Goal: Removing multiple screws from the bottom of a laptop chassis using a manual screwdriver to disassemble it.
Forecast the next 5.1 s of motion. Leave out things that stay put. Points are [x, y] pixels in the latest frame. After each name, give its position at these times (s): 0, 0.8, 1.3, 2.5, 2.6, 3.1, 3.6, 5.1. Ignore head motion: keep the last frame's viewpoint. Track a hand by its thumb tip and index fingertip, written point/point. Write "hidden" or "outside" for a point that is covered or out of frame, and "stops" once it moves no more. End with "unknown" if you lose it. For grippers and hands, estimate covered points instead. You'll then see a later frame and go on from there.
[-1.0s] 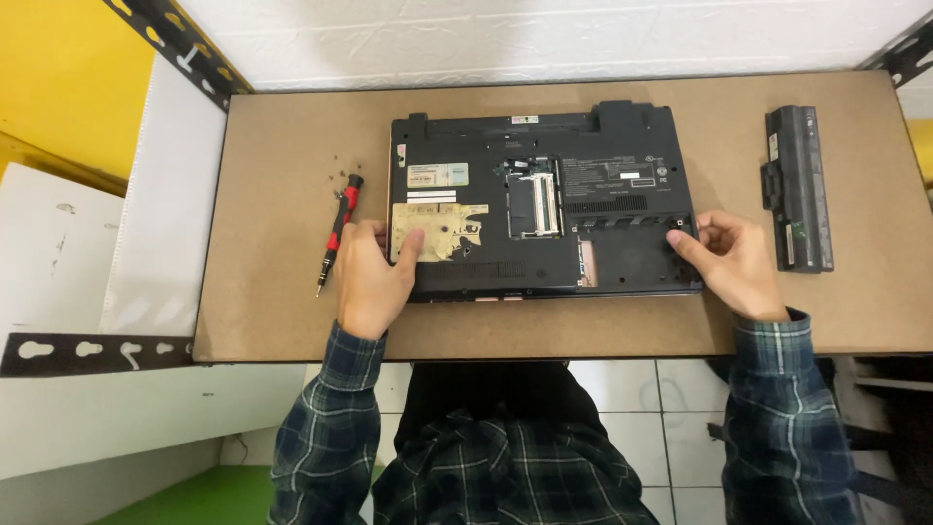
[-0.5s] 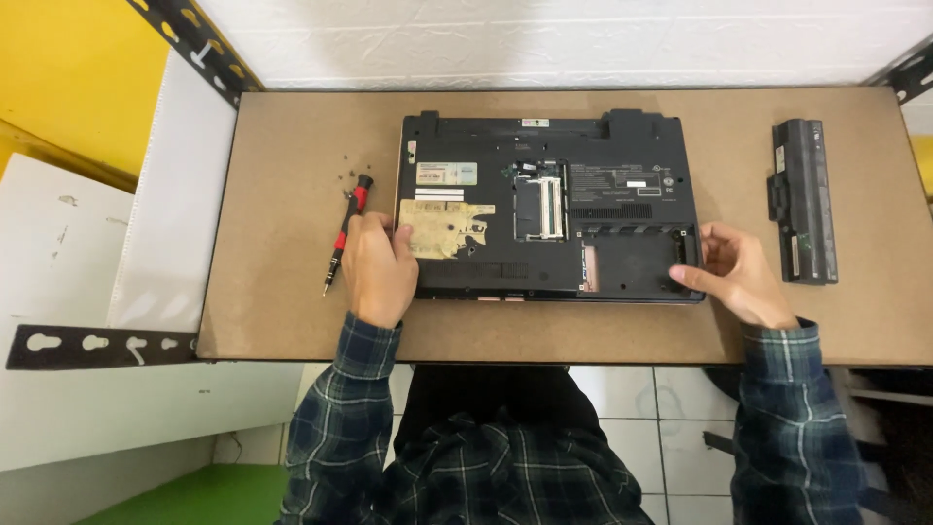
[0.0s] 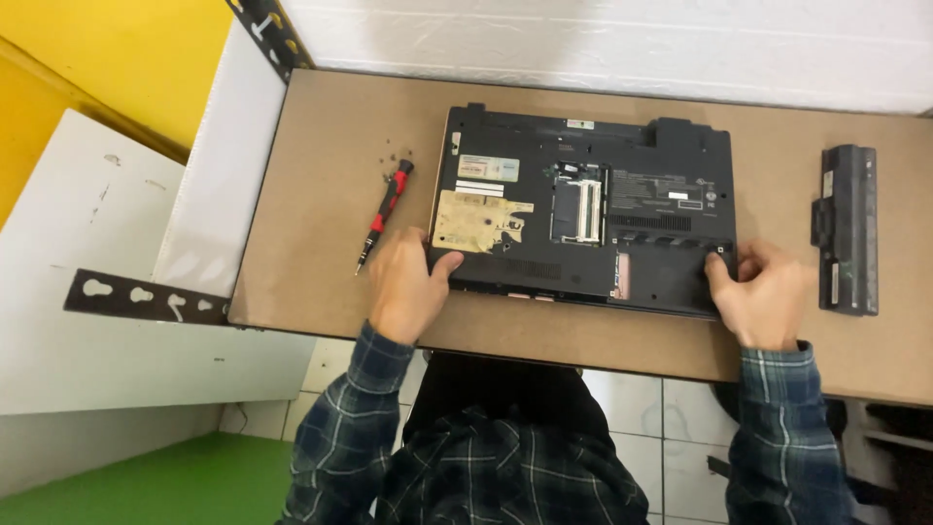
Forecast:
left hand: [456, 256]/[426, 246] [484, 242]/[447, 251] [484, 286]/[475, 230] [652, 324]/[659, 276] [669, 276]/[664, 279] [667, 280]/[653, 311] [669, 283]/[650, 308] [567, 290]/[578, 272]
right hand: [713, 259]/[733, 278] [713, 257]/[731, 277] [709, 289]/[716, 244] [699, 309]/[765, 206] [699, 310]/[763, 207] [696, 313]/[761, 208] [694, 317]/[761, 214] [701, 307]/[740, 237]

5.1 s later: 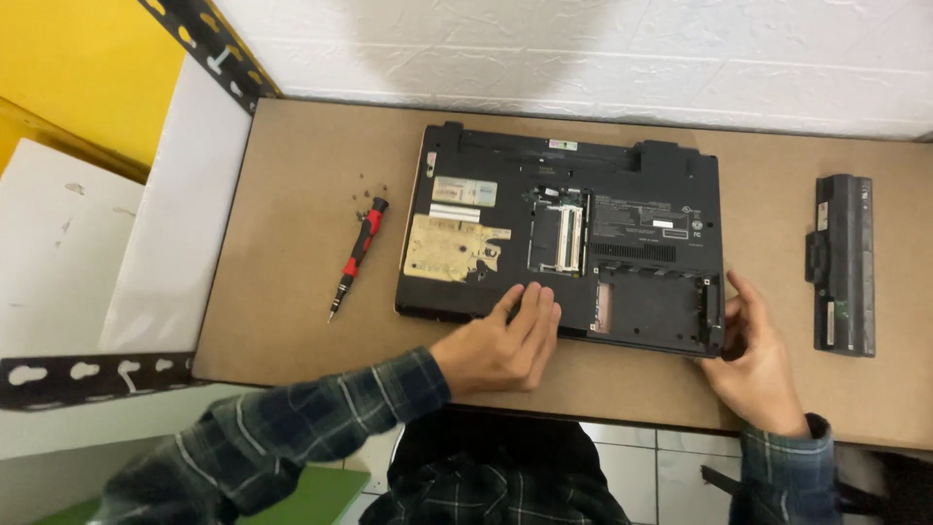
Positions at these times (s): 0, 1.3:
left hand: [545, 326]/[557, 309] [485, 325]/[472, 293]

